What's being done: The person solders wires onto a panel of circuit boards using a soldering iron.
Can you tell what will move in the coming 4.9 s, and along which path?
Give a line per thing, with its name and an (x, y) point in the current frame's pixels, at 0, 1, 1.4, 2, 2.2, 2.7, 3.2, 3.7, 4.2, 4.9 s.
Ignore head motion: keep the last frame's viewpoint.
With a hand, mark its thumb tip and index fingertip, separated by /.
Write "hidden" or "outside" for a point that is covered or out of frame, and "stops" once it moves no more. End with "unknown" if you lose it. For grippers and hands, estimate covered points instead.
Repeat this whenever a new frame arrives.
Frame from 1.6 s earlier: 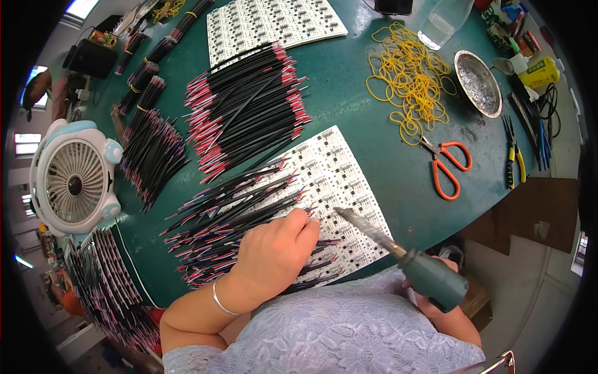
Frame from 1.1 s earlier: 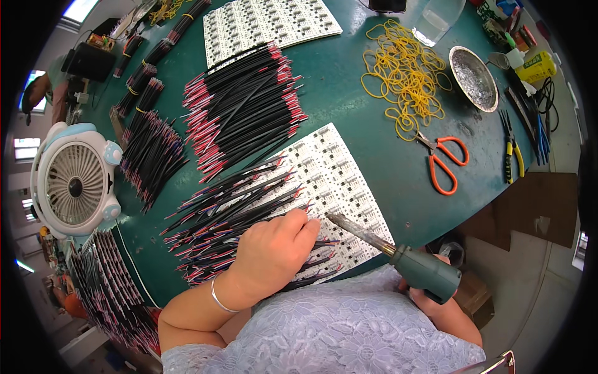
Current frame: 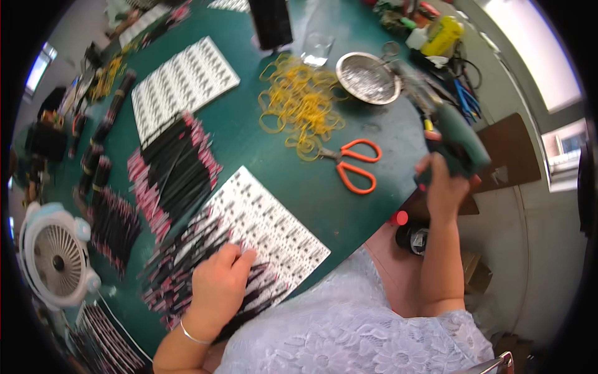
green soldering gun: (453, 131) (361, 269) (375, 263) (372, 266) (366, 265) (375, 258) (383, 265) (373, 270) (364, 272) (372, 272)
few black wires with red and blue tips: (230, 279) (234, 283) (236, 284) (233, 287) (233, 285) (234, 284) (239, 289) stops
left hand: (245, 266)/(250, 255) (250, 272)/(255, 256) (250, 272)/(255, 258) (246, 274)/(253, 257) (247, 271)/(254, 256) (249, 271)/(254, 257) (259, 278)/(259, 268) (254, 274)/(263, 262) stops
right hand: (434, 150)/(435, 135) (353, 289)/(349, 280) (360, 285)/(358, 268) (361, 288)/(356, 269) (356, 285)/(350, 276) (362, 284)/(359, 271) (370, 284)/(365, 276) (368, 288)/(358, 278) (361, 294)/(356, 284) (366, 293)/(357, 283)

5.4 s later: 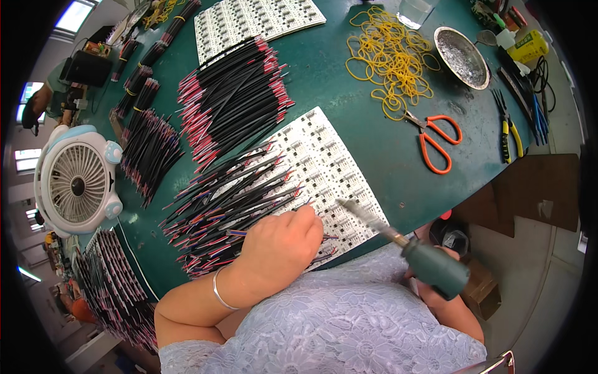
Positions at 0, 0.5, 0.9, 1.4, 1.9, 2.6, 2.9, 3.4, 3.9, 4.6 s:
green soldering gun: (425, 260) (445, 254) (421, 267) (412, 272) (419, 270) (452, 215) (433, 207) (455, 206) (455, 251) (413, 274)
few black wires with red and blue tips: (281, 237) (281, 249) (284, 249) (284, 247) (285, 246) (283, 244) hidden hidden hidden hidden
single black wire with red and blue tips: hidden hidden hidden hidden hidden hidden hidden (161, 160) (204, 231) (285, 255)
left hand: (306, 237)/(315, 222) (306, 247)/(324, 229) (308, 243)/(320, 234) (311, 242)/(320, 233) (313, 242)/(321, 234) (311, 246)/(318, 233) (314, 244)/(322, 230) (174, 157)/(169, 156) (225, 218)/(233, 216) (312, 249)/(321, 243)
right hand: (411, 283)/(414, 261) (430, 279)/(423, 253) (408, 283)/(405, 275) (405, 284)/(402, 277) (407, 290)/(404, 279) (445, 250)/(431, 214) (425, 245)/(415, 209) (444, 237)/(435, 201) (441, 283)/(432, 239) (400, 290)/(399, 280)

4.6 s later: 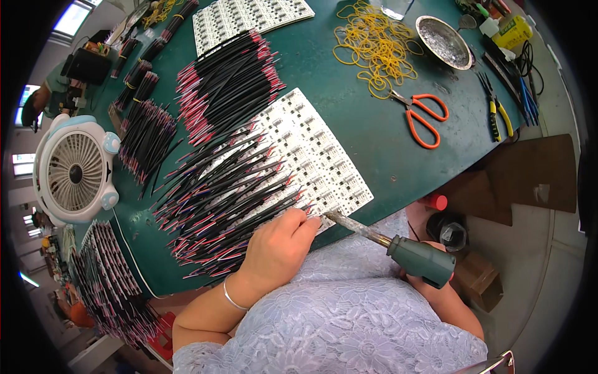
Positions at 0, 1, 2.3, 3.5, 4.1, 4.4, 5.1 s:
green soldering gun: (411, 256) (413, 258) (465, 174) (440, 138) (411, 109) (433, 100) (396, 141)
bunch of black wires with red and white tips: hidden hidden (227, 77) (214, 111) (235, 150) (221, 138) (246, 150)
left hand: (307, 230)/(315, 222) (308, 232)/(318, 225) (239, 79)/(240, 62) (236, 107)/(246, 75) (263, 142)/(268, 128) (252, 137)/(257, 119) (270, 142)/(275, 127)
right hand: (400, 274)/(397, 263) (402, 275)/(400, 264) (457, 192)/(440, 174) (444, 160)/(425, 143) (416, 130)/(398, 113) (434, 122)/(428, 83) (389, 172)/(381, 143)

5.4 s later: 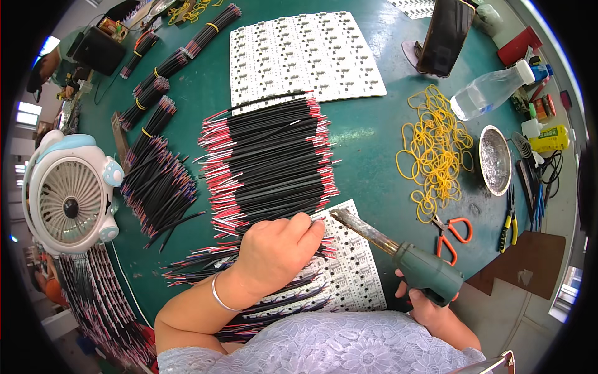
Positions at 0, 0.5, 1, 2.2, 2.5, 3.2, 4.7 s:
right hand: (408, 294)/(400, 267) (396, 295)/(397, 276) (398, 290)/(402, 267) unknown

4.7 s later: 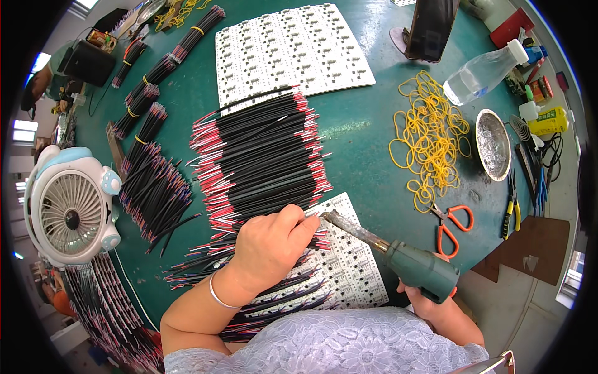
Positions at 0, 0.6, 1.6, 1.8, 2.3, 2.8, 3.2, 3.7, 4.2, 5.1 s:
green soldering gun: (412, 263) (419, 265) (454, 267) (451, 256) (432, 277) (428, 278) (416, 282) (412, 279) (421, 282) (421, 284)
bunch of black wires with red and white tips: (274, 239) (274, 239) (240, 251) (243, 278) (281, 249) (279, 253) (279, 250) stops
left hand: (302, 231)/(313, 222) (300, 233)/(314, 223) (277, 241)/(290, 222) (270, 262)/(286, 246) (305, 247)/(317, 237) (302, 255)/(317, 242) (311, 249)/(319, 235) (312, 248)/(318, 237) (311, 246)/(318, 237) (307, 245)/(317, 238)
right hand: (397, 288)/(395, 272) (401, 289)/(400, 273) (440, 296)/(434, 259) (439, 285)/(434, 251) (414, 300)/(413, 283) (409, 303)/(406, 290) (408, 296)/(403, 280) (403, 297)/(404, 274) (407, 298)/(406, 276) (409, 299)/(404, 283)

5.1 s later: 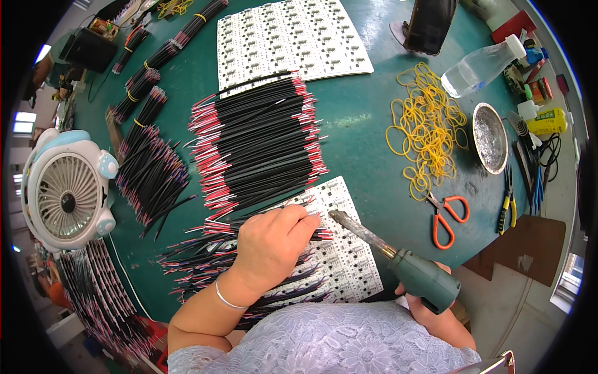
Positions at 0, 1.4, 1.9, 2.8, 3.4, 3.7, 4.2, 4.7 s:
green soldering gun: (417, 273) (428, 276) (424, 277) (410, 280) (415, 282) (411, 282) (421, 283) (423, 288)
bunch of black wires with red and white tips: (272, 231) (275, 249) (281, 249) stops
left hand: (302, 229)/(313, 222) (298, 250)/(314, 239) (304, 249)/(320, 238) (309, 248)/(321, 236) stops
right hand: (404, 288)/(399, 271) (407, 298)/(403, 284) (407, 294)/(404, 285) (402, 293)/(402, 277) (406, 295)/(405, 278) (403, 295)/(402, 279) (405, 300)/(404, 281) (395, 308)/(397, 290)

